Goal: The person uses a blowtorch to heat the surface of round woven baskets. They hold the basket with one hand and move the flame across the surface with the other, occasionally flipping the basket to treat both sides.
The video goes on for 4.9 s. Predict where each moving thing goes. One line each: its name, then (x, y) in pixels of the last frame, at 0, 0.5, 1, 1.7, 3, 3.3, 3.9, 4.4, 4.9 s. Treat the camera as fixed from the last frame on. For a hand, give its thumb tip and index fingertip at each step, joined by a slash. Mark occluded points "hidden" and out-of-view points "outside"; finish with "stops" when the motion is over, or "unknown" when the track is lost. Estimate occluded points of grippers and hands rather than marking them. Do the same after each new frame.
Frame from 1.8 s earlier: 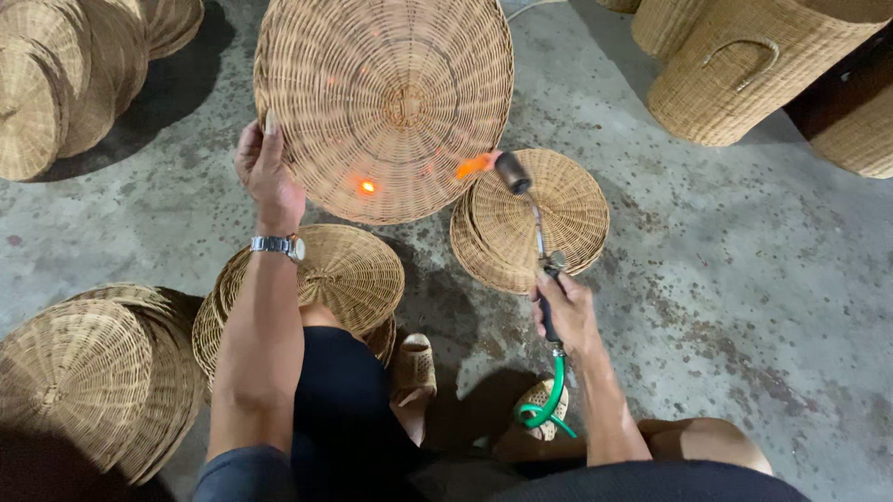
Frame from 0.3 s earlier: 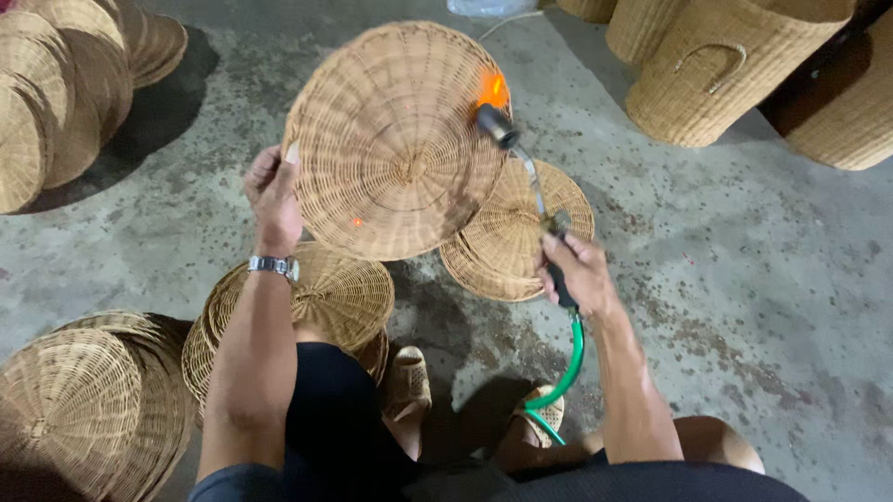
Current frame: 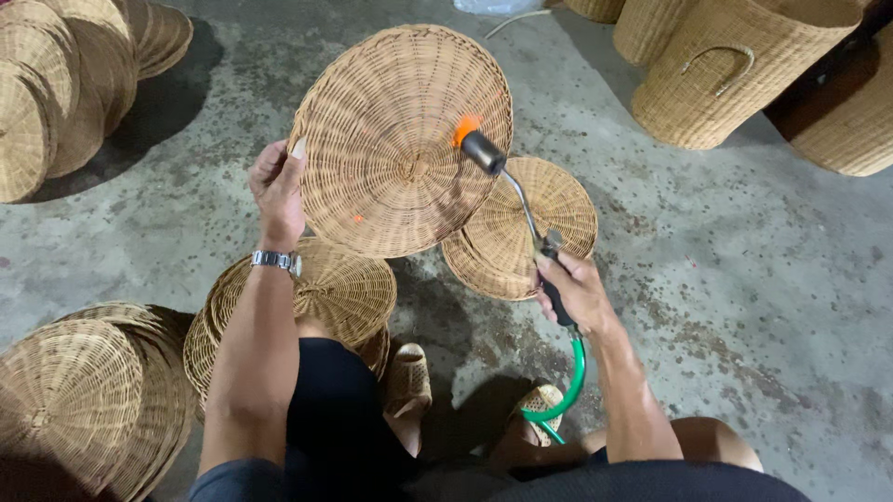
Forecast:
gas blowtorch with green hose: (533, 226) (566, 208) (546, 198) (490, 235) (594, 246) (554, 239) (487, 235) (533, 191) (579, 170)
round woven basket lid: (407, 156) (410, 167) (415, 178) (414, 189) (448, 265) (420, 196) (444, 161) (405, 167) (408, 172)
left hand: (297, 154)/(302, 149) (307, 156)/(310, 155) (325, 156)/(327, 152) (344, 161)/(333, 129) (418, 236)/(406, 228) (390, 172)/(378, 185) (357, 160)/(366, 168) (365, 169)/(358, 162) (333, 160)/(326, 163)
right hand: (541, 257)/(536, 280) (571, 238)/(564, 259) (555, 227)/(550, 249) (514, 272)/(519, 295) (598, 276)/(591, 283) (564, 284)/(558, 293) (503, 278)/(504, 296) (542, 239)/(555, 254) (592, 211)/(598, 235)

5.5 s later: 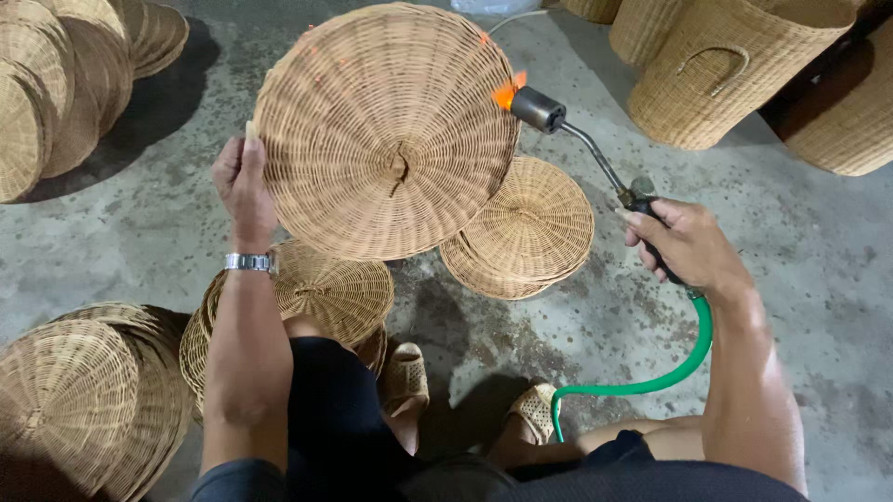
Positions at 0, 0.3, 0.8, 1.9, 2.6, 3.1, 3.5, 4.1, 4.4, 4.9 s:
gas blowtorch with green hose: (614, 179) (613, 189) (571, 132) (575, 224) (507, 233) (535, 214) (548, 178) (523, 169) (482, 186) (477, 210)
round woven basket lid: (393, 146) (378, 130) (400, 157) (356, 90) (375, 98) (393, 121) (405, 133) (418, 144) (419, 142) (394, 110)
left hand: (250, 141)/(261, 159) (227, 143)/(241, 135) (275, 144)/(278, 160) (220, 144)/(236, 135) (241, 143)/(258, 140) (256, 142)/(274, 151) (273, 145)/(285, 160) (303, 142)/(316, 151) (320, 142)/(333, 153) (297, 142)/(311, 146)
right hand: (627, 218)/(633, 242) (629, 230)/(631, 254) (598, 175)/(601, 204) (592, 264)/(591, 287) (529, 272)/(533, 293) (543, 248)/(543, 270) (555, 223)/(553, 244) (533, 218)/(533, 236) (500, 237)/(507, 257) (493, 254)/(497, 276)

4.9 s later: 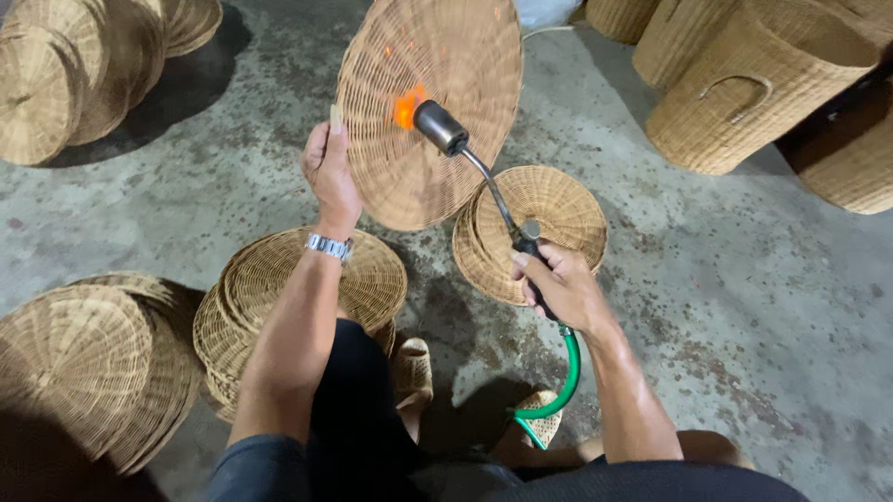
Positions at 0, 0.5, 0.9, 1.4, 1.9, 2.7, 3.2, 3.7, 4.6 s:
gas blowtorch with green hose: (505, 212) (509, 270) (541, 232) (634, 185) (671, 141) (654, 168) (542, 228) (544, 241) (573, 249)
round woven basket lid: (433, 106) (409, 88) (430, 96) (482, 122) (490, 165) (500, 246) (472, 164) (469, 151) (458, 131)
left hand: (335, 128)/(347, 133) (280, 119)/(300, 112) (296, 118)/(315, 127) (329, 126)/(347, 117) (376, 132)/(337, 97) (456, 203)/(443, 204) (406, 161)/(405, 154) (392, 155)/(395, 143) (367, 144)/(372, 133)
right hand: (517, 257)/(519, 279) (524, 308)/(527, 328) (544, 282)/(545, 290) (608, 222)/(607, 220) (605, 199)/(633, 189) (626, 216)/(638, 232) (548, 276)/(546, 292) (555, 274)/(553, 294) (576, 278)/(574, 303)

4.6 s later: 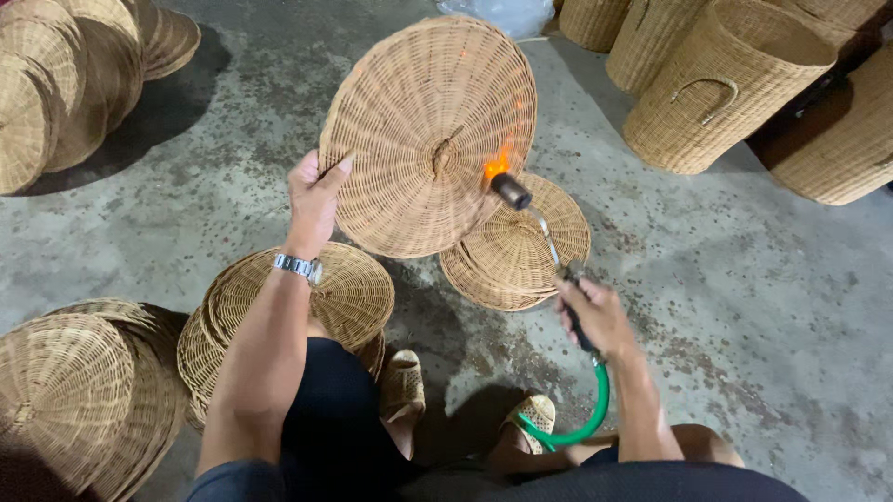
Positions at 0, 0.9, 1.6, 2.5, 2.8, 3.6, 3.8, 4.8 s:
gas blowtorch with green hose: (554, 254) (581, 191) (549, 217) (471, 288) (542, 277) (601, 159) (508, 175) (679, 256)
round woven basket lid: (435, 145) (429, 141) (433, 133) (418, 108) (414, 109) (441, 144) (453, 157) (522, 218)
left hand: (346, 161)/(350, 151) (338, 162)/(339, 152) (333, 163)/(337, 148) (323, 154)/(325, 139) (313, 154)/(313, 138) (344, 163)/(347, 150) (366, 167)/(369, 159) (367, 249)/(352, 253)
right hand: (559, 282)/(559, 307) (581, 224)/(578, 247) (546, 253)/(542, 274) (487, 333)/(490, 353) (551, 308)/(545, 322) (602, 199)/(592, 225) (525, 225)/(525, 246) (668, 286)/(662, 300)

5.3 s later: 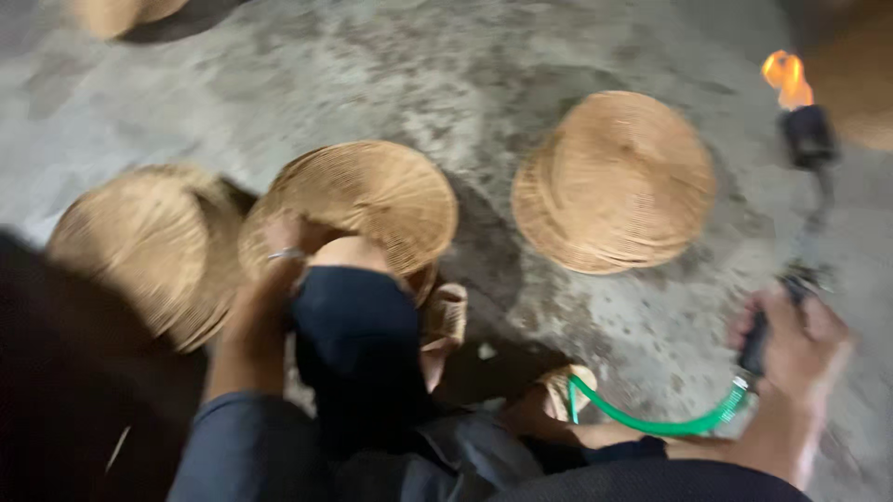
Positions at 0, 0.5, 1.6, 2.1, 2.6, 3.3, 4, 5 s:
gas blowtorch with green hose: (809, 237) (692, 169) (599, 152) (581, 201) (597, 200) (586, 133) (608, 141) (659, 138)
round woven basket lid: (366, 205) (312, 217) (415, 95) outside outside (510, 5) (507, 14) (520, 44)
left hand: (316, 220)/(303, 213) (237, 220)/(221, 226) (384, 84)/(383, 96) (363, 11)/(366, 20) (334, 21)/(344, 14) (362, 31)/(371, 35) (353, 30)/(364, 35) (374, 36)/(379, 48)
right hand: (769, 288)/(759, 305) (670, 219)/(665, 239) (602, 195)/(597, 219) (578, 249)/(585, 259) (602, 249)/(603, 262) (577, 193)/(579, 210) (600, 199)/(599, 222) (653, 189)/(650, 215)

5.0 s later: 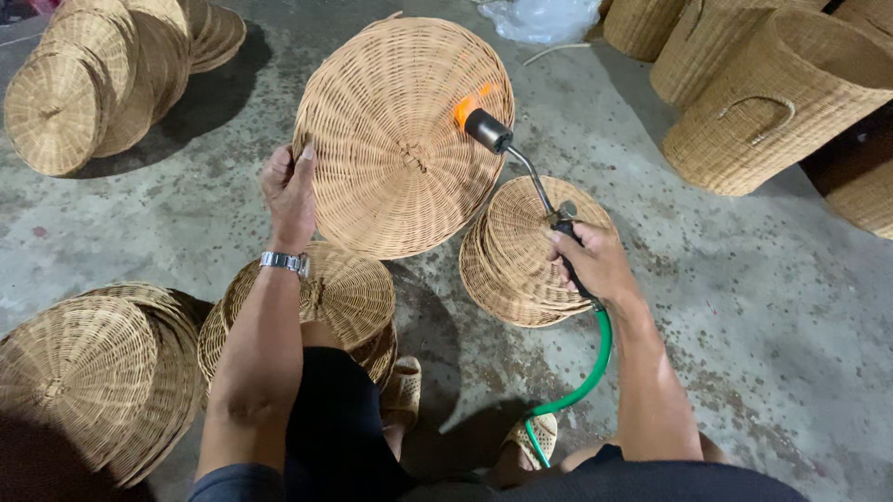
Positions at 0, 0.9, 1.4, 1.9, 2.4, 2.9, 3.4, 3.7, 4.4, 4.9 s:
gas blowtorch with green hose: (544, 195) (552, 189) (498, 216) (511, 264) (595, 185) (610, 172) (538, 154) (536, 152) (490, 235) (488, 250)
round woven basket lid: (409, 144) (408, 183) (420, 176) (413, 137) (425, 147) (453, 164) (494, 258) (474, 265) (444, 147) (414, 114)
left hand: (306, 150)/(312, 159) (344, 163)/(326, 176) (347, 160)/(331, 179) (314, 147)/(320, 149) (313, 157)/(318, 147) (326, 160)/(333, 148) (465, 245)/(457, 187) (450, 218)/(448, 214) (347, 155)/(354, 163) (310, 144)/(317, 145)
right hand: (550, 234)/(555, 255) (550, 224)/(558, 247) (509, 263)/(510, 280) (517, 301)/(512, 314) (562, 230)/(565, 238) (567, 216)/(581, 220) (551, 219)/(567, 193) (529, 212)/(557, 206) (506, 272)/(509, 298) (493, 304)/(501, 314)

